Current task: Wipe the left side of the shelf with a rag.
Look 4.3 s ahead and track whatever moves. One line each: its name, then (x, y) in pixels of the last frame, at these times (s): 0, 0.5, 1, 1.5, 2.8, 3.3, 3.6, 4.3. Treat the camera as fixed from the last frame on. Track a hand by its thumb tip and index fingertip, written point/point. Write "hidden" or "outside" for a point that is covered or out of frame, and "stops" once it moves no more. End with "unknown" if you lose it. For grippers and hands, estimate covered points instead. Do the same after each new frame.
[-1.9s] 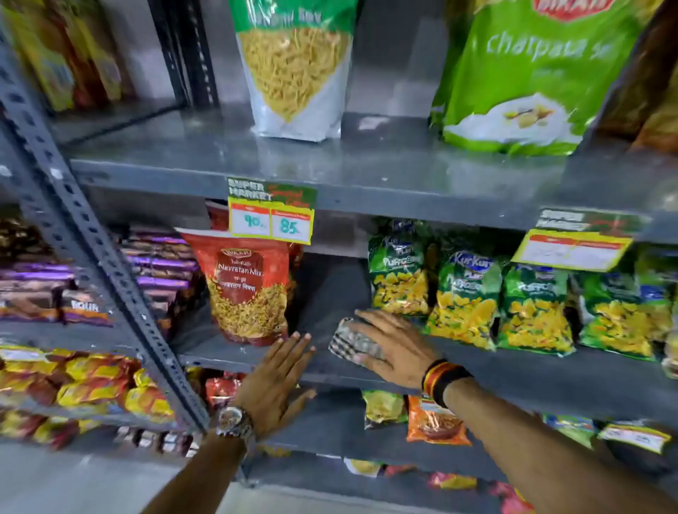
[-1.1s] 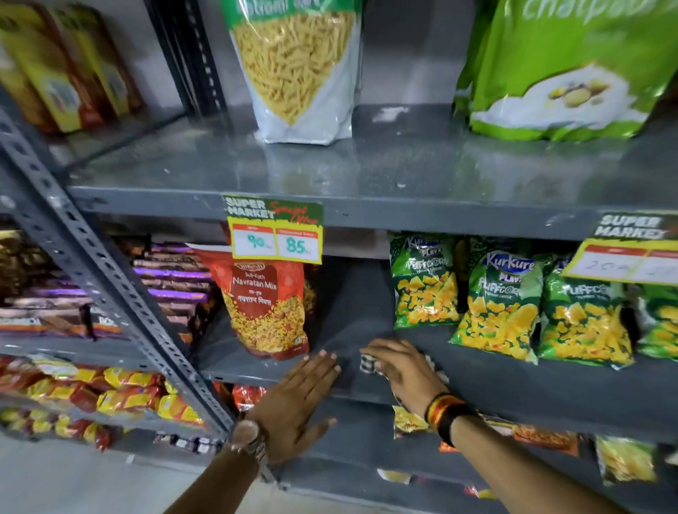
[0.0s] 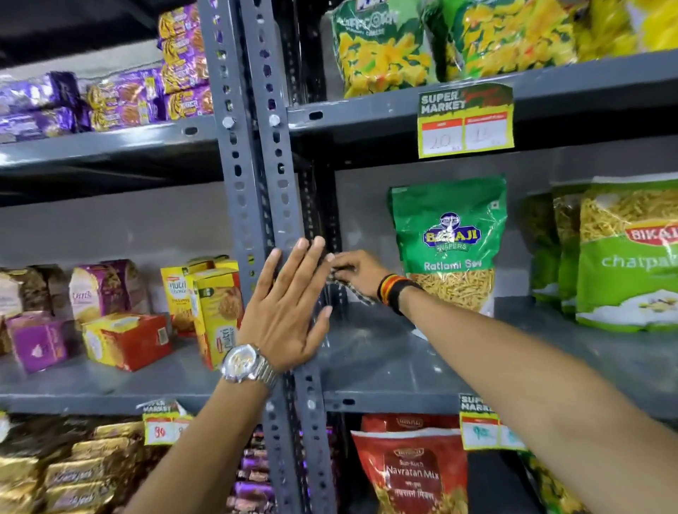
black and white checkered rag: (345, 282) (347, 309) (352, 322) (346, 349) (377, 366) (392, 364) (410, 357) (353, 363)
right hand: (343, 275)/(329, 269) (345, 308)/(339, 305) (350, 311)/(335, 311) (349, 349)/(333, 345) (372, 363)/(353, 361) (397, 363)/(375, 350) (417, 357)/(396, 348) (354, 365)/(341, 353)

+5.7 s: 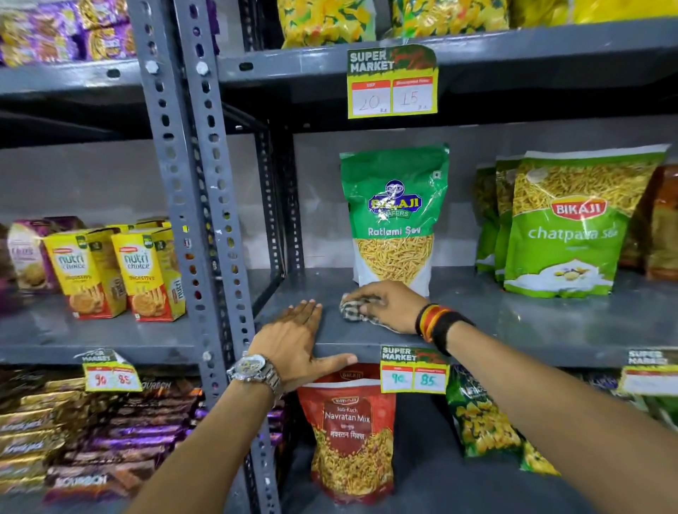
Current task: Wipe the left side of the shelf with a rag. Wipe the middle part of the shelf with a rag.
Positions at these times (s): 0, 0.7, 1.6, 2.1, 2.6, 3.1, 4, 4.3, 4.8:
black and white checkered rag: (359, 309) (404, 330) (509, 308) (472, 276) (435, 267) (444, 288) (447, 315) (484, 303) (474, 321)
left hand: (351, 356)/(321, 298) (354, 354)/(322, 301) (413, 360)/(382, 302) (422, 357)/(391, 303) (426, 355)/(396, 295) (426, 357)/(396, 298) (423, 357)/(392, 303) stops
right hand: (362, 309)/(347, 301) (410, 325)/(390, 316) (514, 308)/(495, 299) (478, 276)/(462, 269) (436, 263)/(430, 262) (448, 290)/(433, 283) (457, 317)/(439, 312) (487, 304)/(470, 296) (483, 323)/(466, 313)

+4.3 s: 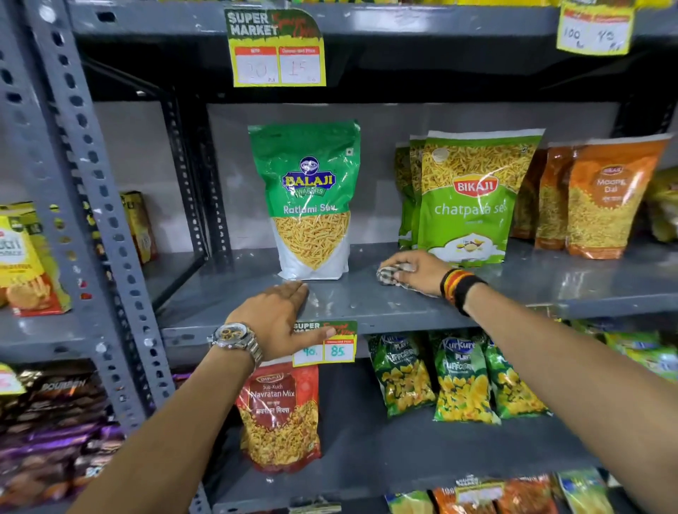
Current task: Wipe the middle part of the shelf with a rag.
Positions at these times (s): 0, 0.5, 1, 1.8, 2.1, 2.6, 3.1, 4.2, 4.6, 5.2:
black and white checkered rag: (393, 276) (380, 293) (449, 259) (482, 284) (451, 280) (484, 286) (412, 271) (505, 271) (540, 253) (526, 261)
left hand: (330, 330)/(306, 282) (329, 332)/(305, 283) (389, 331)/(356, 277) (425, 321)/(389, 275) (426, 321)/(387, 276) (425, 322)/(386, 277) (432, 317)/(388, 271) (458, 315)/(406, 271) (519, 315)/(458, 269) (518, 314)/(463, 270)
right hand: (396, 276)/(382, 270) (388, 294)/(373, 286) (449, 256)/(436, 248) (480, 285)/(461, 274) (459, 280)/(443, 275) (490, 289)/(476, 287) (416, 266)/(404, 264) (511, 268)/(493, 262) (542, 248)/(525, 243) (528, 258)/(516, 256)

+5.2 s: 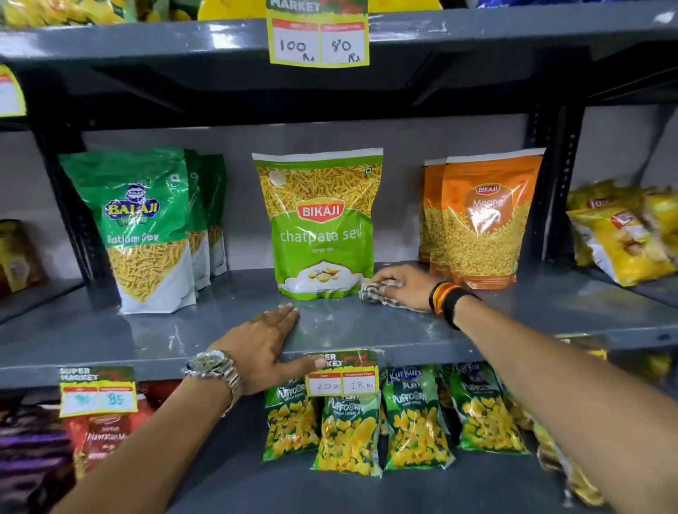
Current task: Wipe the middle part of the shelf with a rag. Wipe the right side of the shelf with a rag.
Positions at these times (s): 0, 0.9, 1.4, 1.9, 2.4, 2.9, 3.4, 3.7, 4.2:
black and white checkered rag: (379, 293) (415, 272) (380, 251) (382, 271) (402, 282) (425, 292) (454, 291) (484, 277) (482, 294)
left hand: (320, 361)/(298, 304) (358, 360)/(338, 304) (365, 356)/(346, 301) (364, 359)/(348, 302) (363, 360)/(345, 305) (362, 361)/(343, 305) (365, 361)/(340, 308) (406, 351)/(370, 292) (429, 365)/(392, 299)
right hand: (380, 290)/(371, 287) (415, 271)/(403, 263) (382, 253)/(374, 251) (387, 271)/(379, 267) (404, 280)/(395, 272) (420, 291)/(411, 281) (457, 294)/(439, 282) (483, 277)/(469, 273) (480, 295)/(468, 284)

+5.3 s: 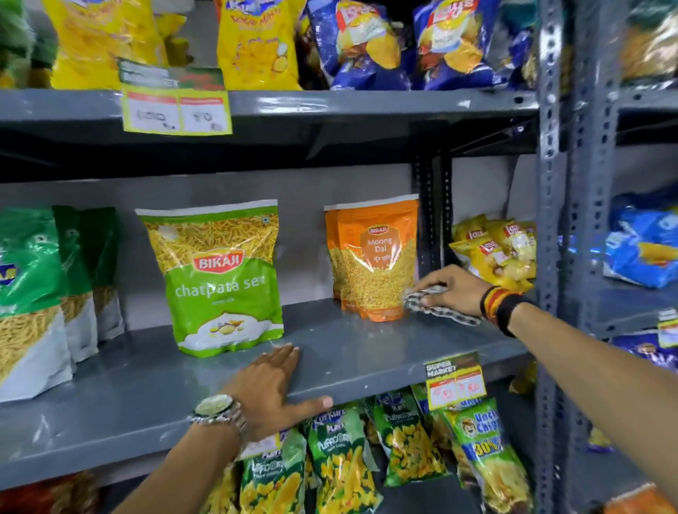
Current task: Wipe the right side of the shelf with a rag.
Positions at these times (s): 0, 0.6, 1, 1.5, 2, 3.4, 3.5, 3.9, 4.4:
black and white checkered rag: (430, 302) (410, 326) (466, 309) (462, 322) (461, 317) (417, 291) (421, 293) (448, 320) (417, 355)
left hand: (328, 402)/(300, 342) (397, 377)/(356, 323) (418, 375)/(380, 324) (422, 376)/(378, 325) (421, 375)/(376, 324) (431, 368)/(387, 322) (435, 368)/(389, 323) (432, 366)/(388, 324) (311, 402)/(294, 349)
right hand: (421, 303)/(410, 293) (407, 330)/(395, 319) (461, 308)/(450, 297) (456, 322)/(445, 313) (466, 321)/(455, 310) (420, 289)/(410, 290) (424, 293)/(412, 289) (446, 319)/(428, 312) (417, 356)/(400, 347)

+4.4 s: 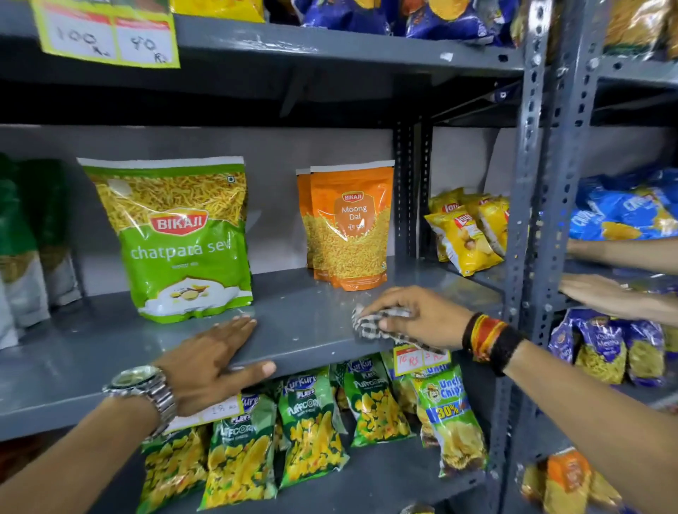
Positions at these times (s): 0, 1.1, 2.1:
black and white checkered rag: (381, 323) (293, 327) (217, 400)
left hand: (269, 368)/(257, 317) (265, 373)/(245, 313) (182, 387)/(168, 338)
right hand: (381, 324)/(365, 315) (287, 327)/(272, 319) (228, 401)/(203, 392)

